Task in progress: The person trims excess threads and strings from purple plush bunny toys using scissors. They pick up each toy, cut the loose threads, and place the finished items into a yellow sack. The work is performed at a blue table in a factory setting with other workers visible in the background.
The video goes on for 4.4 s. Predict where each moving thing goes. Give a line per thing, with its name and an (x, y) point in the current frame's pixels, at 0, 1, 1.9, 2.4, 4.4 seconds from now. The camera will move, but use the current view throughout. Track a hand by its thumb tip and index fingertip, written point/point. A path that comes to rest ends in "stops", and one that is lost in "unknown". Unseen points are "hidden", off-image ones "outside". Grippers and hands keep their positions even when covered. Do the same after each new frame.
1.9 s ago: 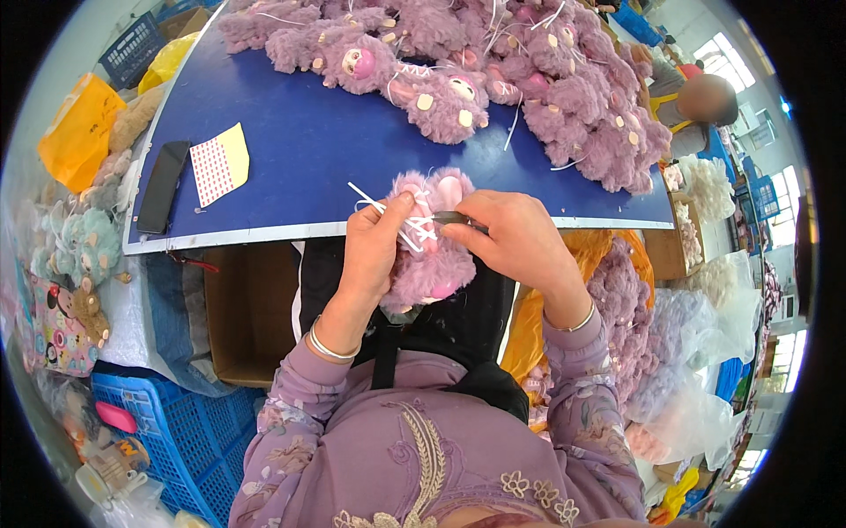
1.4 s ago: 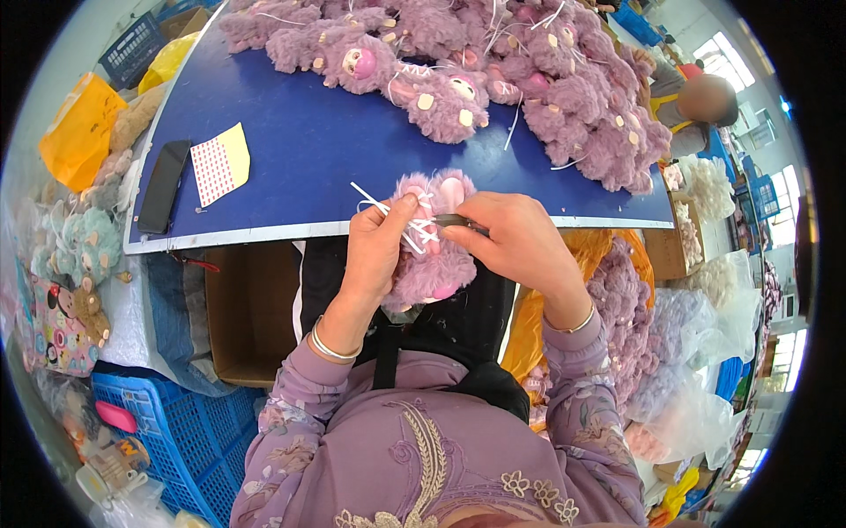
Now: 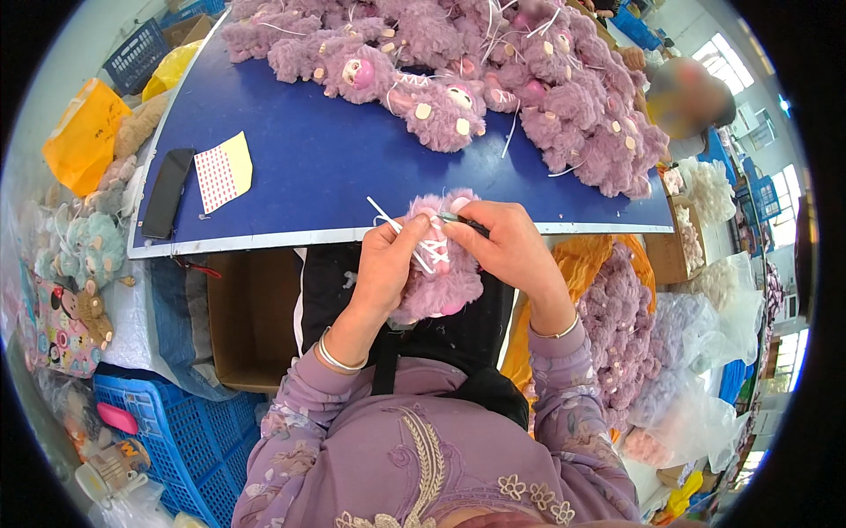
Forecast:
purple plush bunny toy: (438, 261) (444, 255) (435, 268) (447, 293) (451, 246)
small dark thread scissors: (461, 222) (493, 179) (463, 208) (494, 258) (570, 183)
left hand: (419, 216)/(434, 231) (441, 220)/(443, 237) (434, 228)/(439, 232) (443, 265)/(442, 269) (426, 198)/(443, 203)
right hand: (452, 229)/(458, 221) (462, 190)/(463, 185) (449, 218)/(451, 204) (485, 282)/(480, 276) (556, 187)/(547, 171)

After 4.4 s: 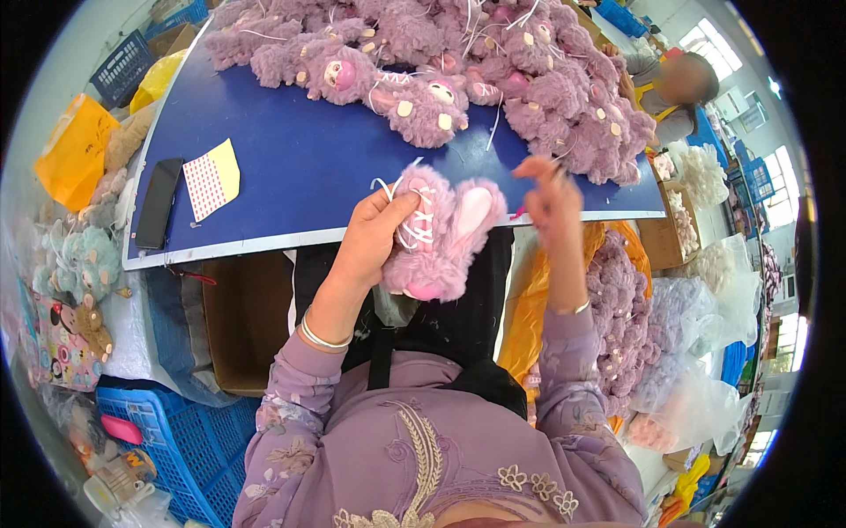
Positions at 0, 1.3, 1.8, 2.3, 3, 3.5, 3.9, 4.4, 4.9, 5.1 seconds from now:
purple plush bunny toy: (438, 240) (417, 202) (423, 208) (455, 215) hidden hidden hidden hidden hidden hidden
purple plush bunny toy: (422, 106) (422, 106) (422, 106) (422, 106) (422, 106) (415, 105) (412, 168) (405, 203) (423, 213) (438, 213)
small dark thread scissors: (555, 172) (492, 206) (479, 247) (508, 225) (540, 199) (449, 106) (464, 219) (467, 234) (482, 246) (493, 245)
left hand: (410, 195)/(427, 198) (427, 235)/(427, 230) (420, 232)/(415, 208) (434, 241)/(432, 210) (422, 224)/(430, 220) (416, 215)/(419, 194) (398, 184)/(387, 163) (413, 211)/(403, 180) (428, 212)/(418, 186) (441, 212)/(436, 191)
right hand: (541, 176)/(531, 161) (468, 212)/(474, 202) (448, 259)/(460, 247) (494, 261)/(500, 257) (529, 195)/(514, 200) (427, 115)/(452, 103) (448, 223)/(455, 216) (443, 240)/(453, 234) (460, 242)/(468, 240) (472, 237)/(479, 236)

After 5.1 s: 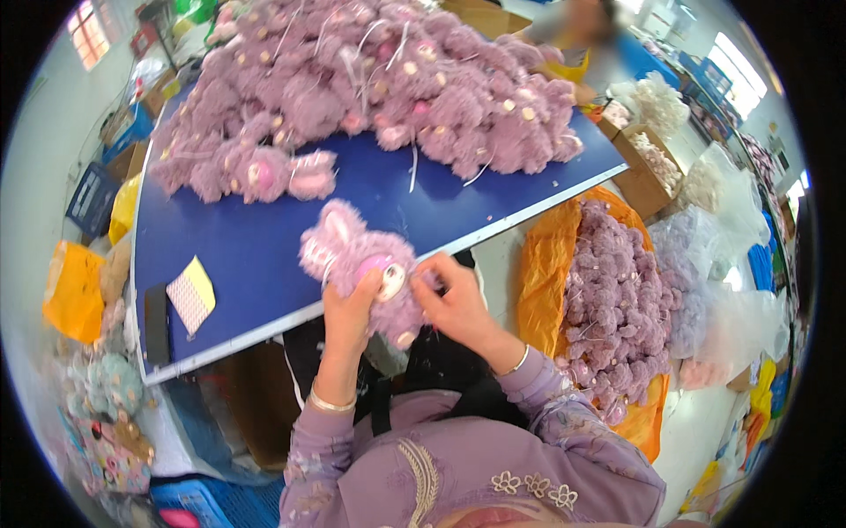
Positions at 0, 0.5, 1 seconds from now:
purple plush bunny toy: (373, 272) (389, 261) (656, 231)
small dark thread scissors: (438, 281) (463, 273) hidden
left hand: (377, 269)/(372, 250) (398, 263)/(398, 252) (294, 301)/(295, 284)
right hand: (415, 281)/(422, 277) (435, 274)/(441, 271) (571, 264)/(570, 262)

